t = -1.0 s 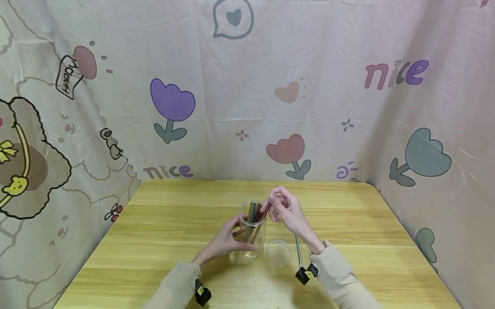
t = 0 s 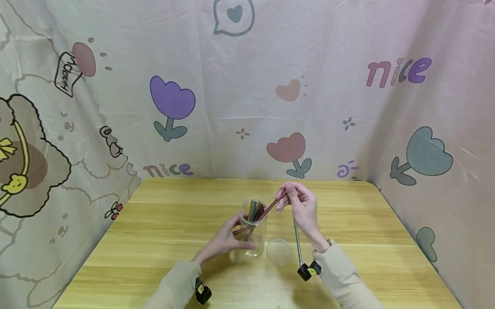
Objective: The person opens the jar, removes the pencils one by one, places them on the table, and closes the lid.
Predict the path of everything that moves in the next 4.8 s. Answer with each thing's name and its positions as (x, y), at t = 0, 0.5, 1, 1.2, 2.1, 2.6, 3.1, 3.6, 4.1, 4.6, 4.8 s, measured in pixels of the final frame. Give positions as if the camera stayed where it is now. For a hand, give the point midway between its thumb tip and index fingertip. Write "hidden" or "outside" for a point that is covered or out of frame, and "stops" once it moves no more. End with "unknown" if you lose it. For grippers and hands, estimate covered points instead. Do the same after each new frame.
dark red pencil: (267, 211) (277, 204) (289, 198) (290, 197) (305, 190) (311, 202) (311, 216) (307, 222) (306, 227) (304, 232) (304, 233)
right hand: (280, 189) (297, 183) (313, 175) (315, 174) (327, 175) (325, 178) (312, 187) (304, 195) (301, 202) (299, 207) (298, 208)

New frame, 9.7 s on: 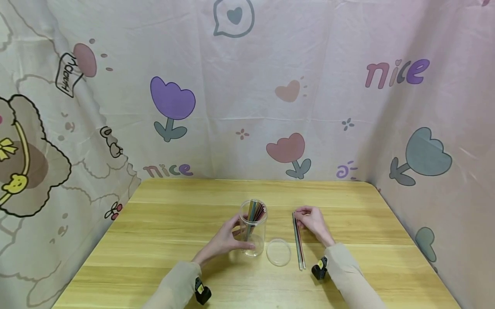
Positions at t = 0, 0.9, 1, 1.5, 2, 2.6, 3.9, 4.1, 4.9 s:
right hand: (291, 215) (278, 202) (275, 201) (265, 208) (262, 211) (261, 213) (251, 211) stops

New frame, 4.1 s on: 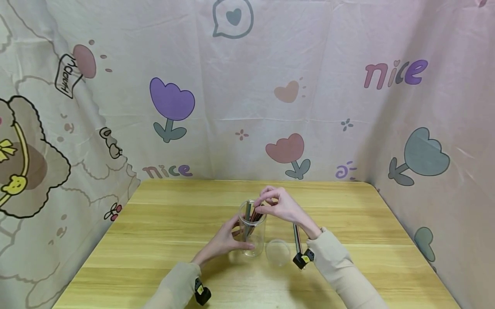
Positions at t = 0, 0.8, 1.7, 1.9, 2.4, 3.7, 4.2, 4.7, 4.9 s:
red pencil: hidden hidden (257, 220) (258, 218) (258, 215) (279, 192) (291, 189) (302, 200) (302, 204)
right hand: (250, 211) (249, 210) (255, 198) (258, 196) (263, 197) (303, 171) (315, 168) (312, 171) (306, 175)

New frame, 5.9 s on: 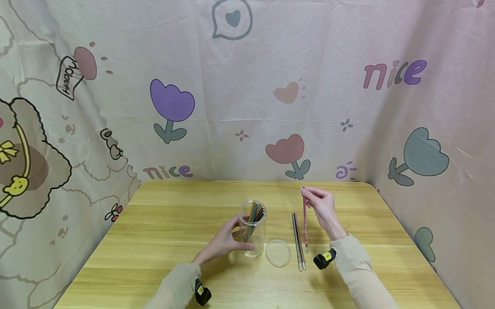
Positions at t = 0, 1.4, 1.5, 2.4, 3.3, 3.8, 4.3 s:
red pencil: (306, 220) (306, 235) (306, 236) (303, 239) stops
right hand: (298, 191) (297, 206) (297, 207) (296, 215) stops

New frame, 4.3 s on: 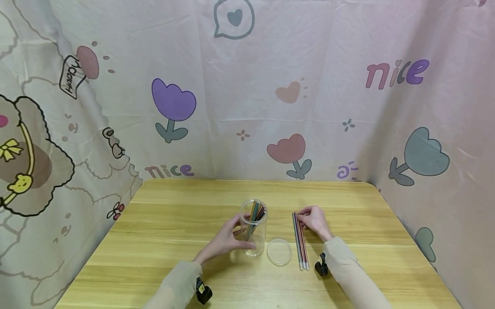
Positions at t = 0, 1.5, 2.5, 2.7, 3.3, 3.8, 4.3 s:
right hand: (295, 218) (283, 197) (262, 199) (258, 204) (258, 209) (255, 208) (253, 208)

